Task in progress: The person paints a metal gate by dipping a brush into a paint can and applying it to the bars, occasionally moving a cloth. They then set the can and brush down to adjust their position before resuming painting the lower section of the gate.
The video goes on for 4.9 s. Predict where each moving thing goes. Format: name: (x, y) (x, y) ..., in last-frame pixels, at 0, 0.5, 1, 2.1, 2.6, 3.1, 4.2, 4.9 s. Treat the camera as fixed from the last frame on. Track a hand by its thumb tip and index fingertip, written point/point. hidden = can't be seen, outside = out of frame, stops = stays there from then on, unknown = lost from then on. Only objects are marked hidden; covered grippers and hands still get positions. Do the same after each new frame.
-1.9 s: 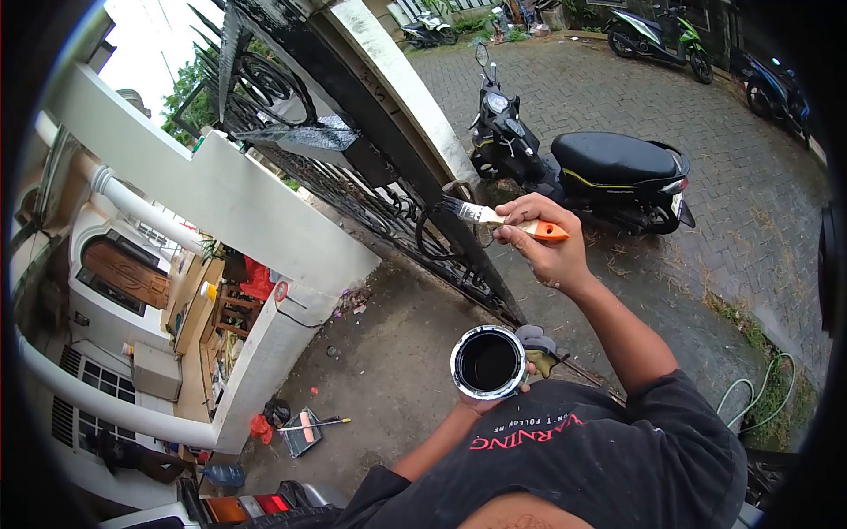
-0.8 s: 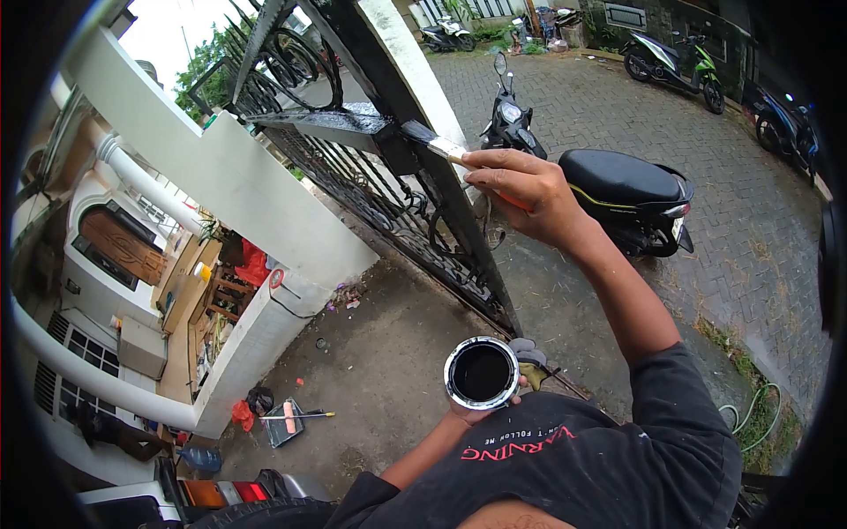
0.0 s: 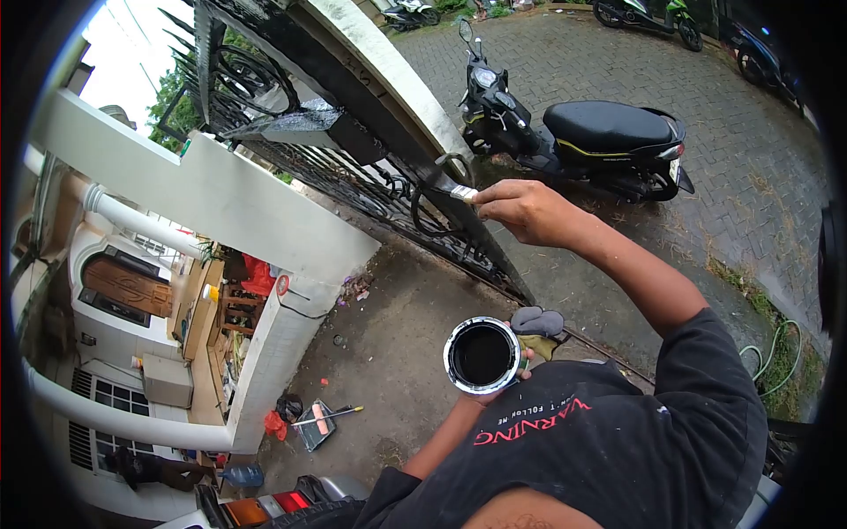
paintbrush with orange-tipped handle: (476, 197) (453, 172) (460, 161) (429, 154) (409, 38) (400, 25) (457, 167) (485, 212)
right hand: (495, 217)/(479, 213) (477, 193)/(460, 188) (481, 185)/(468, 177) (439, 166)/(433, 157) (423, 37)/(416, 33) (421, 6)/(417, 5) (478, 180)/(466, 176) (501, 227)/(491, 222)

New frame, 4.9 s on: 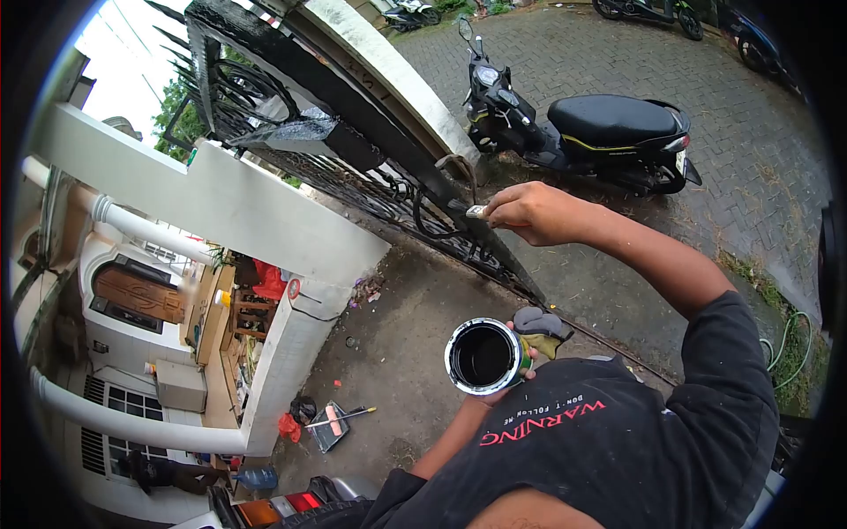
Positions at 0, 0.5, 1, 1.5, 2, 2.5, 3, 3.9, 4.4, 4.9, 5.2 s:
paintbrush with orange-tipped handle: (486, 213) (481, 199) (475, 180) (459, 143) (467, 196) (423, 153) (464, 164) (535, 261) (610, 240) (539, 308) (525, 307)
open can of black paint: (484, 356) (487, 359) (488, 356) (498, 350) (494, 350) (500, 348) (496, 352) (493, 352) (508, 340) (527, 334) (515, 333)
grey and yellow cloth: (539, 331) (545, 326) (544, 329) (554, 326) (548, 322) (556, 320) (552, 328) (551, 325) (557, 322) (563, 324) (566, 325)
left hand: (469, 339)/(511, 322) (469, 340)/(512, 321) (474, 337)/(513, 319) (483, 333)/(524, 314) (478, 334)/(519, 314) (482, 328)/(526, 311) (484, 335)/(524, 317) (478, 332)/(520, 317) (493, 320)/(535, 307) (490, 321)/(534, 301) (482, 325)/(521, 296)
right hand: (503, 228)/(492, 223) (498, 219)/(487, 214) (488, 201)/(482, 192) (468, 166)/(460, 156) (491, 209)/(479, 208) (447, 176)/(430, 171) (486, 188)/(475, 183) (547, 277)/(537, 270) (633, 224)/(626, 230) (515, 299)/(546, 297) (499, 302)/(532, 300)

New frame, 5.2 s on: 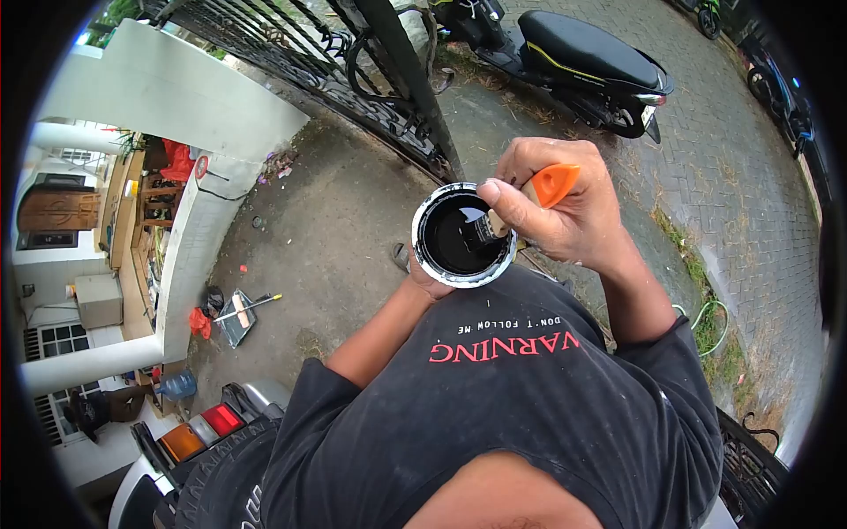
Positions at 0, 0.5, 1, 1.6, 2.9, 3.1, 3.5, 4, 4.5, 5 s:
paintbrush with orange-tipped handle: (513, 209) (563, 205) (582, 215) (571, 221) (625, 248) (622, 253) (617, 255) (601, 223) (565, 144) (524, 131)
open can of black paint: (463, 235) (466, 238) (474, 236) (473, 234) (487, 235) (487, 236) (491, 236) (486, 239) (428, 244) (312, 208)
grey and yellow cloth: (520, 236) (524, 239) hidden hidden hidden hidden hidden hidden (504, 220) (407, 187)
left hand: (423, 218)/(474, 190) (435, 207)/(480, 205) (434, 204)/(483, 200) (430, 206)/(479, 199) (500, 247)/(506, 207) (498, 249)/(504, 210) (497, 249)/(504, 211) (460, 214)/(500, 209) (415, 214)/(469, 200) (323, 190)/(358, 165)
right hand: (477, 194)/(522, 201) (566, 168)/(583, 194) (622, 170)/(615, 198) (581, 199)/(591, 212) (611, 240)/(644, 244) (612, 246)/(644, 250) (626, 249)/(637, 240) (645, 188)/(645, 211) (617, 145)/(587, 139) (552, 134)/(538, 131)

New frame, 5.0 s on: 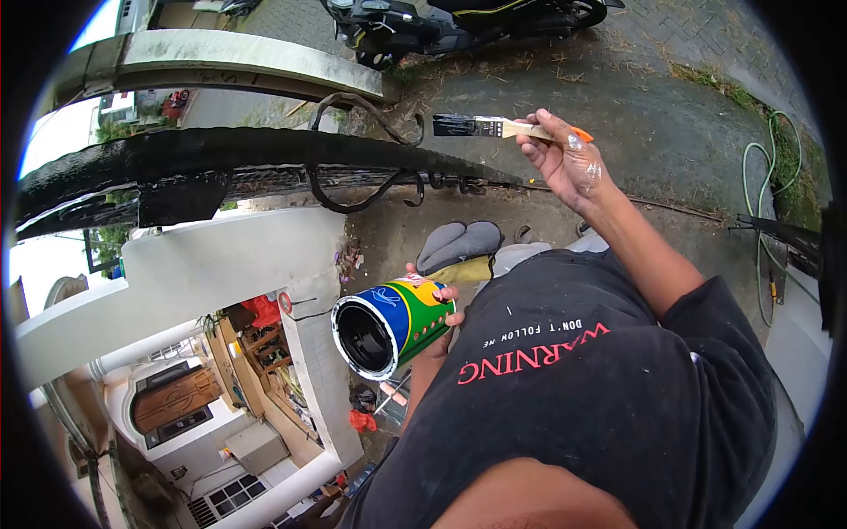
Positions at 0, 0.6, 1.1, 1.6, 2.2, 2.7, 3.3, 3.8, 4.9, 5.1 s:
paintbrush with orange-tipped handle: (516, 128) (499, 167) (485, 159) (513, 175) (511, 171) (445, 149) (453, 169) (479, 173) (477, 159) (432, 160)
open can of black paint: (392, 325) (341, 303) (332, 299) (332, 299) (334, 300) (337, 297) (337, 298) (338, 301) stops
grey and yellow cloth: (458, 253) (421, 250) (424, 243) (426, 245) stops
left hand: (390, 305)/(403, 264) (342, 279)/(360, 254) (350, 268)/(360, 250) (352, 268)/(366, 250) (352, 268)/(370, 250) (352, 263)/(371, 242) (350, 266)/(369, 249) (351, 264)/(369, 247) (354, 271)/(372, 251) (355, 271)/(373, 248)
right hand: (542, 112)/(527, 117) (504, 158)/(504, 159) (501, 150)/(498, 151) (512, 165)/(515, 168) (512, 162)/(513, 167) (455, 131)/(449, 134) (450, 164)/(452, 165) (485, 176)/(482, 170) (476, 167)/(473, 164) (433, 154)/(429, 152)

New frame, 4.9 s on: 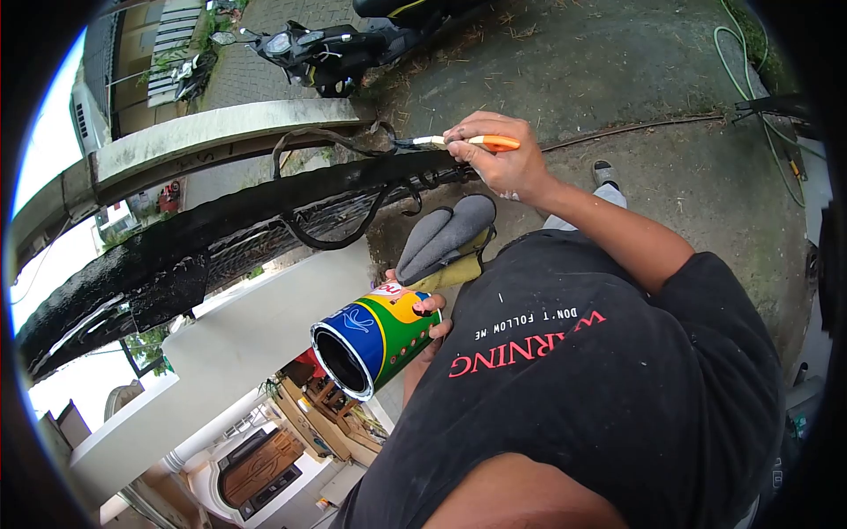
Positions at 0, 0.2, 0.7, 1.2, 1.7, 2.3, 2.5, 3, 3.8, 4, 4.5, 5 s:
paintbrush with orange-tipped handle: (453, 142) (404, 162) (376, 170) (359, 177) (341, 185) (362, 147) (456, 141) (364, 127) (400, 171) (397, 144) (384, 143) (493, 140)
right hand: (455, 151)/(451, 149) (402, 155)/(399, 154) (387, 180)/(378, 172) (368, 182)/(359, 175) (353, 203)/(342, 195) (361, 133)/(361, 134) (455, 132)/(453, 136) (363, 130)/(359, 125) (402, 176)/(396, 168) (399, 153)/(392, 143) (389, 125)/(384, 128) (485, 132)/(486, 132)

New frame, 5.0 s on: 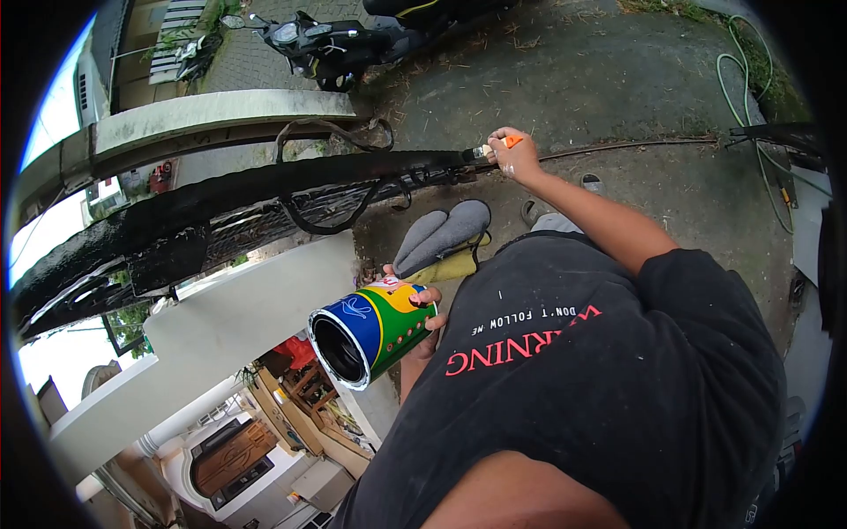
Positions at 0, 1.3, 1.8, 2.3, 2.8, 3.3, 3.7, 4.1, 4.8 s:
paintbrush with orange-tipped handle: (494, 148) (499, 153) (626, 159) (561, 158) (653, 126) (622, 144) (599, 134) (579, 134) (521, 104)
open can of black paint: (369, 331) (374, 325) (381, 308) (381, 331) (487, 298) (514, 234) (551, 220) (532, 185) (518, 174)
grey and yellow cloth: (443, 242) (438, 243) (440, 249) (426, 255) (511, 226) (516, 180) (546, 172) (533, 146) (536, 157)
left hand: (367, 300)/(379, 266) (369, 300)/(383, 267) (380, 289)/(397, 256) (375, 316)/(387, 272) (449, 283)/(492, 234) (467, 233)/(497, 193) (523, 213)/(535, 178) (513, 185)/(525, 157) (510, 189)/(514, 161)
right hand: (487, 139)/(487, 140) (492, 147)/(493, 145) (627, 143)/(622, 154) (547, 157)/(556, 154) (645, 121)/(647, 119) (617, 144)/(622, 141) (595, 138)/(596, 136) (574, 136)/(575, 134) (519, 100)/(522, 99)

